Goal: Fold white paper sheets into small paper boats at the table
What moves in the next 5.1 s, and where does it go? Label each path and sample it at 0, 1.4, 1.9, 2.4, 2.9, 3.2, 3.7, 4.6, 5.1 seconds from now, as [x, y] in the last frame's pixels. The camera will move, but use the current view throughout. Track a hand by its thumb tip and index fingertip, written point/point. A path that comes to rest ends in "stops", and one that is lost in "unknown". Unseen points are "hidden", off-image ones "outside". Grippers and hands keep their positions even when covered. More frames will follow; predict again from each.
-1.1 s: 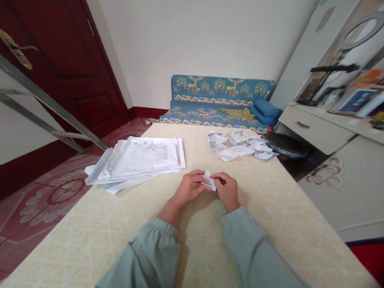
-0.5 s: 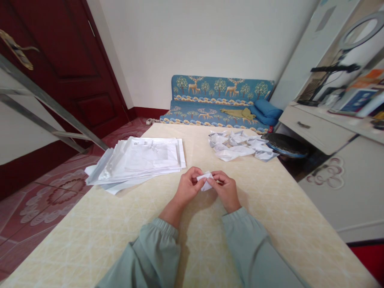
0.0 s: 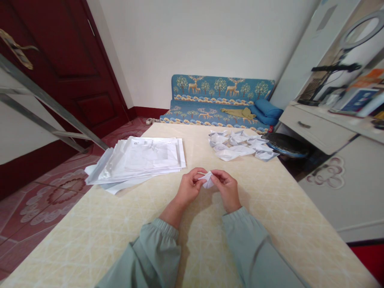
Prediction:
folded white paper boat: [208, 179] [203, 174] [198, 176] [206, 173] [208, 171] [208, 176] [205, 185] [205, 189] [203, 191]
left hand: [209, 180]/[207, 175] [191, 165]/[198, 167] [195, 167]/[196, 174] [204, 175]/[203, 179] [208, 175]/[205, 179] [211, 178]/[209, 174] [206, 176]/[205, 175] [208, 178]/[206, 182] [204, 173]/[197, 186]
right hand: [212, 177]/[212, 173] [214, 180]/[208, 181] [209, 183]/[203, 185] [213, 176]/[213, 174] [210, 176]/[210, 177] [214, 176]/[214, 186] [209, 181]/[215, 192] [209, 181]/[206, 185] [203, 181]/[204, 190]

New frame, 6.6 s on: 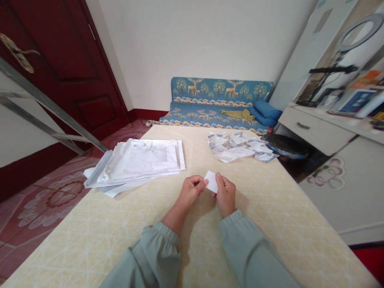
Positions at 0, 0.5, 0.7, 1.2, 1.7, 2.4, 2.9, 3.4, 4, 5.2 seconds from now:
folded white paper boat: [211, 181] [211, 179] [209, 182] [203, 190] [212, 182] [211, 180] [213, 177] [204, 184] [199, 185] [212, 175]
left hand: [209, 180]/[204, 189] [203, 175]/[199, 189] [200, 173]/[200, 184] [203, 175]/[197, 188] [207, 177]/[204, 189] [206, 178]/[202, 190] [194, 170]/[198, 180] [207, 177]/[205, 185] [206, 182]/[203, 189] [208, 182]/[204, 167]
right hand: [217, 175]/[215, 187] [221, 175]/[217, 189] [216, 176]/[216, 190] [206, 182]/[208, 194] [218, 176]/[218, 188] [220, 174]/[216, 187] [224, 173]/[217, 184] [211, 177]/[209, 192] [205, 183]/[204, 177] [217, 176]/[217, 172]

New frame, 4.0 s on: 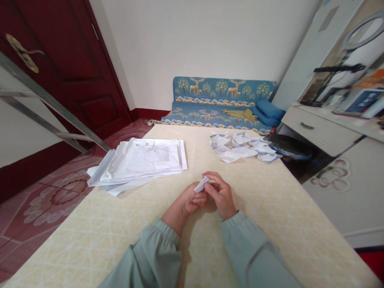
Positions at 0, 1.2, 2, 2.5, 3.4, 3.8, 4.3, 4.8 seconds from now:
folded white paper boat: [202, 185] [215, 175] [210, 177] [211, 179] [207, 178] stops
left hand: [209, 182]/[205, 189] [211, 182]/[207, 167] [213, 184]/[208, 167] [210, 181]/[214, 177] [203, 177]/[202, 175] [203, 177]/[202, 175] [201, 180]/[203, 178] [198, 180]/[199, 178]
right hand: [208, 183]/[207, 177] [220, 176]/[220, 172] [211, 179]/[210, 175] [212, 180]/[215, 172] [214, 180]/[215, 178] [214, 180]/[215, 178] [215, 183]/[214, 182] [217, 183]/[217, 182]

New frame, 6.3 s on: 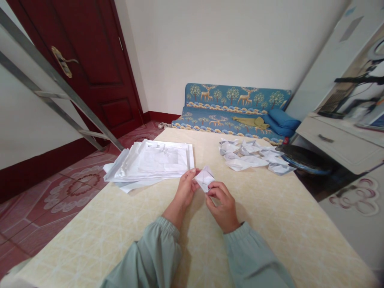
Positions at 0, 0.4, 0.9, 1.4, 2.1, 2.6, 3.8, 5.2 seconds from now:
folded white paper boat: [205, 179] [204, 181] [202, 177] [201, 186] [217, 185] [213, 187] [211, 191] [214, 191]
left hand: [197, 170]/[200, 170] [206, 178]/[203, 172] [202, 177]/[200, 173] [201, 174]/[199, 170] [210, 187]/[213, 178] [210, 183]/[211, 181] [211, 193]/[212, 186] [210, 193]/[209, 192]
right hand: [210, 196]/[208, 198] [211, 197]/[207, 196] [205, 197]/[205, 182] [207, 194]/[204, 194] [230, 186]/[226, 183] [225, 188]/[219, 180] [216, 194]/[214, 193] [217, 195]/[221, 196]

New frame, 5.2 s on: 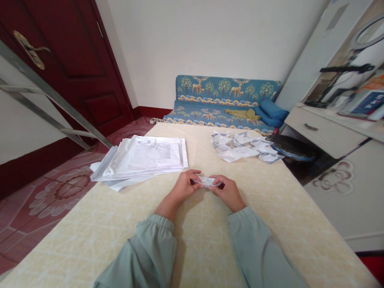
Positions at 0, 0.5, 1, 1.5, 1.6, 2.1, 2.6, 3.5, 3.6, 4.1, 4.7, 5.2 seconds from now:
folded white paper boat: [207, 182] [207, 178] [209, 180] [209, 181] [209, 182] [200, 177] [201, 188] [201, 190] [203, 190] [214, 191] [211, 173] [208, 173]
left hand: [204, 185]/[203, 184] [205, 183]/[201, 171] [205, 182]/[204, 179] [207, 180]/[203, 180] [207, 179]/[203, 179] [197, 168]/[195, 169] [202, 172]/[196, 175] [203, 174]/[196, 181] [203, 175]/[197, 182] [207, 185]/[203, 194] [211, 177]/[207, 189] [207, 176]/[202, 189]
right hand: [210, 187]/[214, 187] [212, 183]/[218, 185] [212, 182]/[216, 172] [213, 180]/[213, 180] [214, 179]/[213, 180] [206, 183]/[204, 186] [200, 186]/[203, 193] [203, 186]/[210, 195] [204, 186]/[211, 195] [215, 182]/[217, 190] [214, 175]/[215, 185] [239, 170]/[237, 176]

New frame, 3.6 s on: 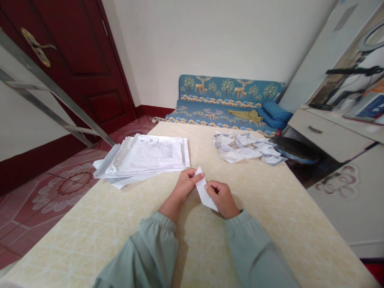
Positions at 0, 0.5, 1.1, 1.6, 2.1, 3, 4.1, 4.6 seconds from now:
folded white paper boat: [205, 190] [217, 192] [214, 173] [210, 173] [215, 180] [203, 177] [196, 181] [202, 186]
left hand: [206, 175]/[199, 182] [210, 185]/[205, 195] [213, 178]/[209, 189] [210, 177]/[204, 189] [212, 180]/[206, 191] [194, 167]/[191, 180] [191, 164]/[196, 167] [202, 170]/[205, 172]
right hand: [206, 187]/[213, 196] [217, 183]/[219, 190] [216, 175]/[217, 185] [242, 171]/[239, 178] [225, 173]/[227, 182] [210, 181]/[211, 189] [198, 189]/[199, 188] [204, 184]/[203, 173]

